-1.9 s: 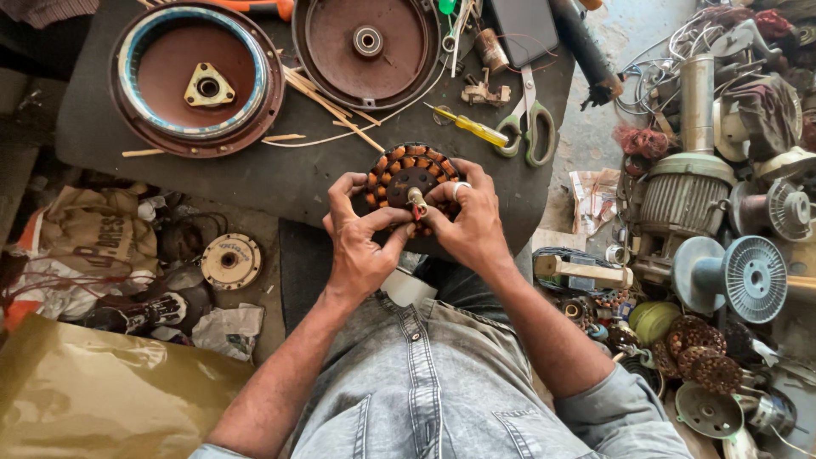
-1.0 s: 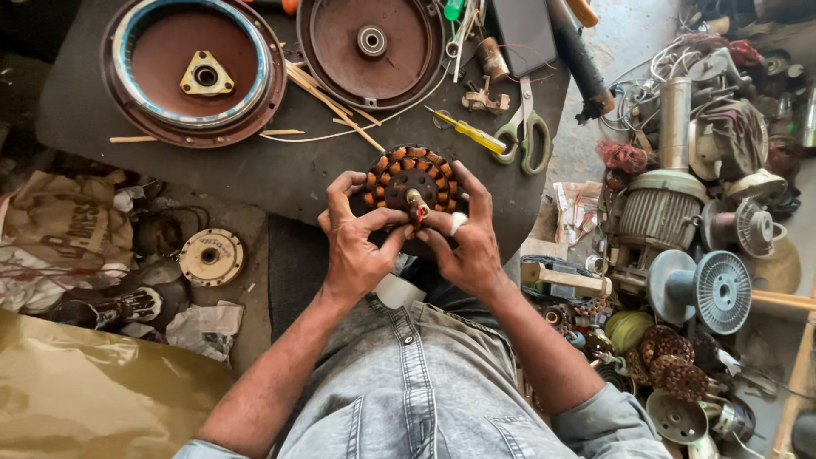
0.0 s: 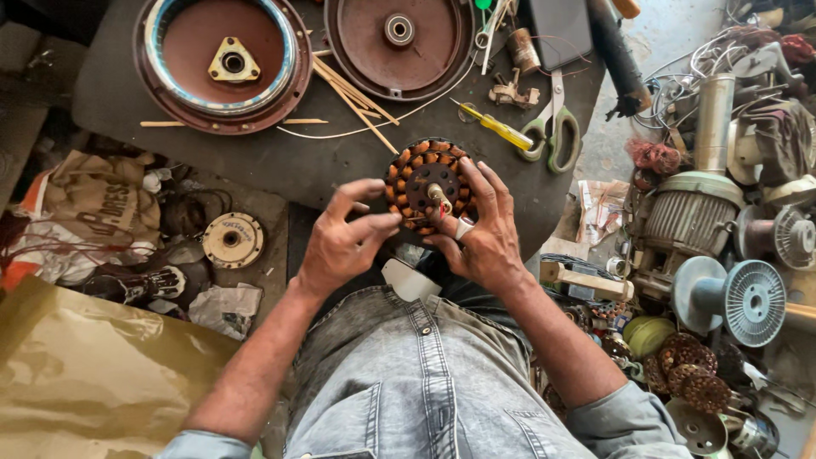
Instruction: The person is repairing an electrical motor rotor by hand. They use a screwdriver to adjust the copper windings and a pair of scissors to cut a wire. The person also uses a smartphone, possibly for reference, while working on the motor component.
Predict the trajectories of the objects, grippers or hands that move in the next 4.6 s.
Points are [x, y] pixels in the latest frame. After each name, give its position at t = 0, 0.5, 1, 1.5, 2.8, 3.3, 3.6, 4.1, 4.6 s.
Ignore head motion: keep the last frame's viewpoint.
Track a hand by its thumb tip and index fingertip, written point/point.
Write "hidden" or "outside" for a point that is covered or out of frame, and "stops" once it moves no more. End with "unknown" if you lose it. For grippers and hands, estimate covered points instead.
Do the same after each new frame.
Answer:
left hand: [390, 230]/[397, 215] [397, 240]/[389, 233] [403, 248]/[393, 224] [422, 241]/[422, 213] [428, 240]/[424, 211] [429, 224]/[429, 211] [428, 224]/[430, 211] [431, 228]/[432, 213] [435, 226]/[435, 213]
right hand: [428, 242]/[430, 217] [429, 240]/[430, 214] [431, 243]/[434, 215] [434, 249]/[447, 226] [448, 233]/[463, 198] [447, 229]/[452, 204] [441, 235]/[440, 212] [442, 242]/[458, 204] [446, 232]/[473, 197]

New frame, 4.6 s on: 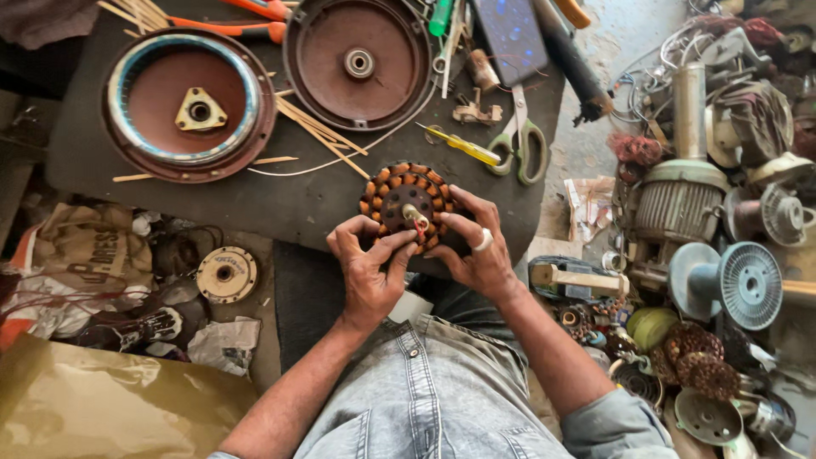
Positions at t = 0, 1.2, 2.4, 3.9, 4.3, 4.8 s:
long thin white wire sleeve: [366, 149] [366, 149] [366, 149] [315, 154] [325, 125] [426, 101]
left hand: [414, 247]/[412, 235] [410, 249]/[407, 236] [427, 251]/[422, 238] [279, 160]/[271, 151] [270, 154]/[280, 158] [287, 163]/[267, 152]
right hand: [428, 251]/[447, 215] [421, 227]/[426, 212] [439, 152]/[431, 126] [334, 170]/[332, 140] [363, 107]/[352, 98] [550, 106]/[557, 90]

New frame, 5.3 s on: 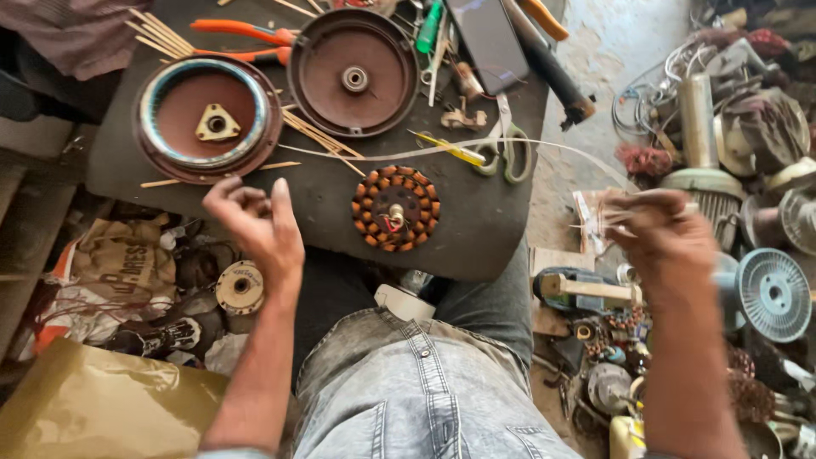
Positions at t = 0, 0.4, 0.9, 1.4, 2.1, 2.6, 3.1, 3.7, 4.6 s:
long thin white wire sleeve: [491, 142] [501, 119] [510, 120] [500, 123] [492, 140] [497, 137] [494, 135] [493, 133] [486, 131]
left hand: [285, 179]/[241, 175] [432, 274]/[442, 262] [394, 256]/[394, 244] [370, 244]/[367, 235] [389, 232]/[387, 218] [391, 233]/[388, 219] [392, 233]/[389, 219] [396, 232]/[395, 220] [408, 227]/[394, 225]
right hand: [634, 214]/[645, 200] [464, 281]/[464, 277] [448, 263]/[456, 257] [442, 260]/[448, 252] [431, 260]/[438, 263] [434, 265]/[448, 255] [434, 262]/[441, 245] [425, 259]/[439, 249] [425, 252]/[435, 241]

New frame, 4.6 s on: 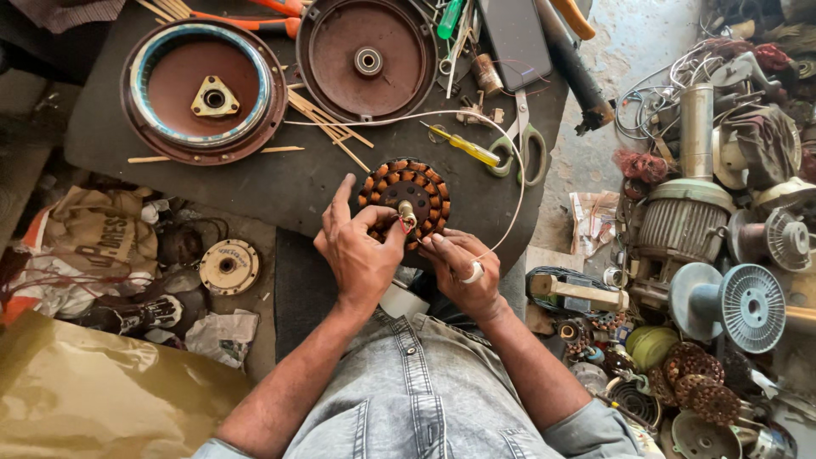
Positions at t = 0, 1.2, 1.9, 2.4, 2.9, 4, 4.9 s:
long thin white wire sleeve: [497, 126] [458, 170] [458, 159] [458, 157] [461, 157] [465, 166] [428, 172]
left hand: [408, 220]/[393, 217] [396, 244]/[386, 240] [401, 262]/[390, 259] [399, 259]/[388, 256] [394, 253]/[384, 249] [395, 245]/[397, 233] [410, 256]/[406, 243]
right hand: [424, 247]/[437, 237] [527, 56]/[571, 22] [487, 34]/outside [487, 36]/outside [492, 36]/outside [537, 90]/[525, 51] [438, 257]/[439, 243]

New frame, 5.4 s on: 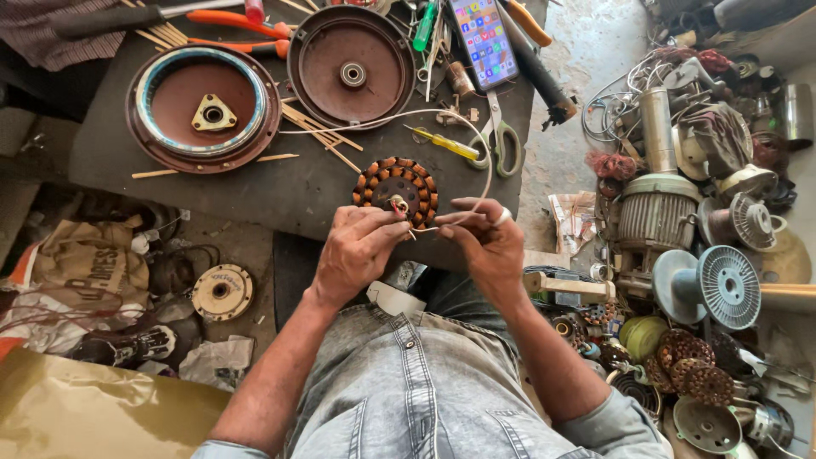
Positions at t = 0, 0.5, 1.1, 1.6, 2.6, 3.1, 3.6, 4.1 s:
long thin white wire sleeve: [449, 112] [352, 123] [384, 106] [360, 105] [379, 102] [379, 88] stops
right hand: [451, 229]/[455, 208] [394, 250]/[399, 222] [494, 47]/[492, 20] [481, 61]/[470, 34] [431, 225]/[434, 213] [410, 225]/[413, 208] [412, 227]/[411, 212] [410, 232]/[414, 222]

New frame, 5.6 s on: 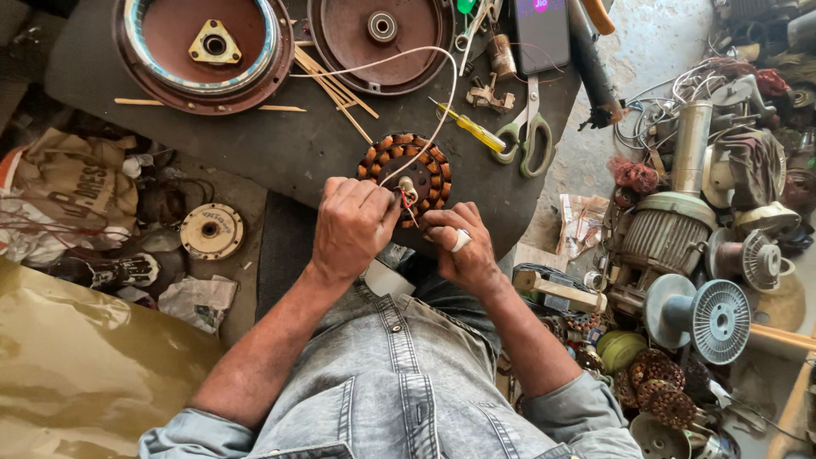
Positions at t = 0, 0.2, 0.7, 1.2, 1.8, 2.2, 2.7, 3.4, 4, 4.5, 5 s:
long thin white wire sleeve: [453, 61] [455, 61] [458, 58] [455, 65] [439, 70] [403, 54] [394, 57] [349, 57] [378, 49] [413, 58] [398, 92]
left hand: [401, 200]/[387, 206] [402, 201]/[387, 208] [384, 197]/[388, 186] [396, 200]/[388, 205] [385, 203]/[387, 203] [397, 208]/[391, 210] [407, 211]/[404, 201] [397, 205]/[394, 194] [396, 207]/[394, 198] [398, 215]/[406, 201] [412, 263]/[417, 254]
right hand: [436, 236]/[431, 234] [438, 241]/[431, 238] [431, 230]/[434, 229] [431, 222]/[418, 217] [428, 215]/[423, 212] [423, 221]/[423, 216] [418, 202]/[430, 185] [407, 203]/[426, 186] [408, 215]/[422, 191] [420, 196]/[432, 173] [431, 222]/[431, 209]

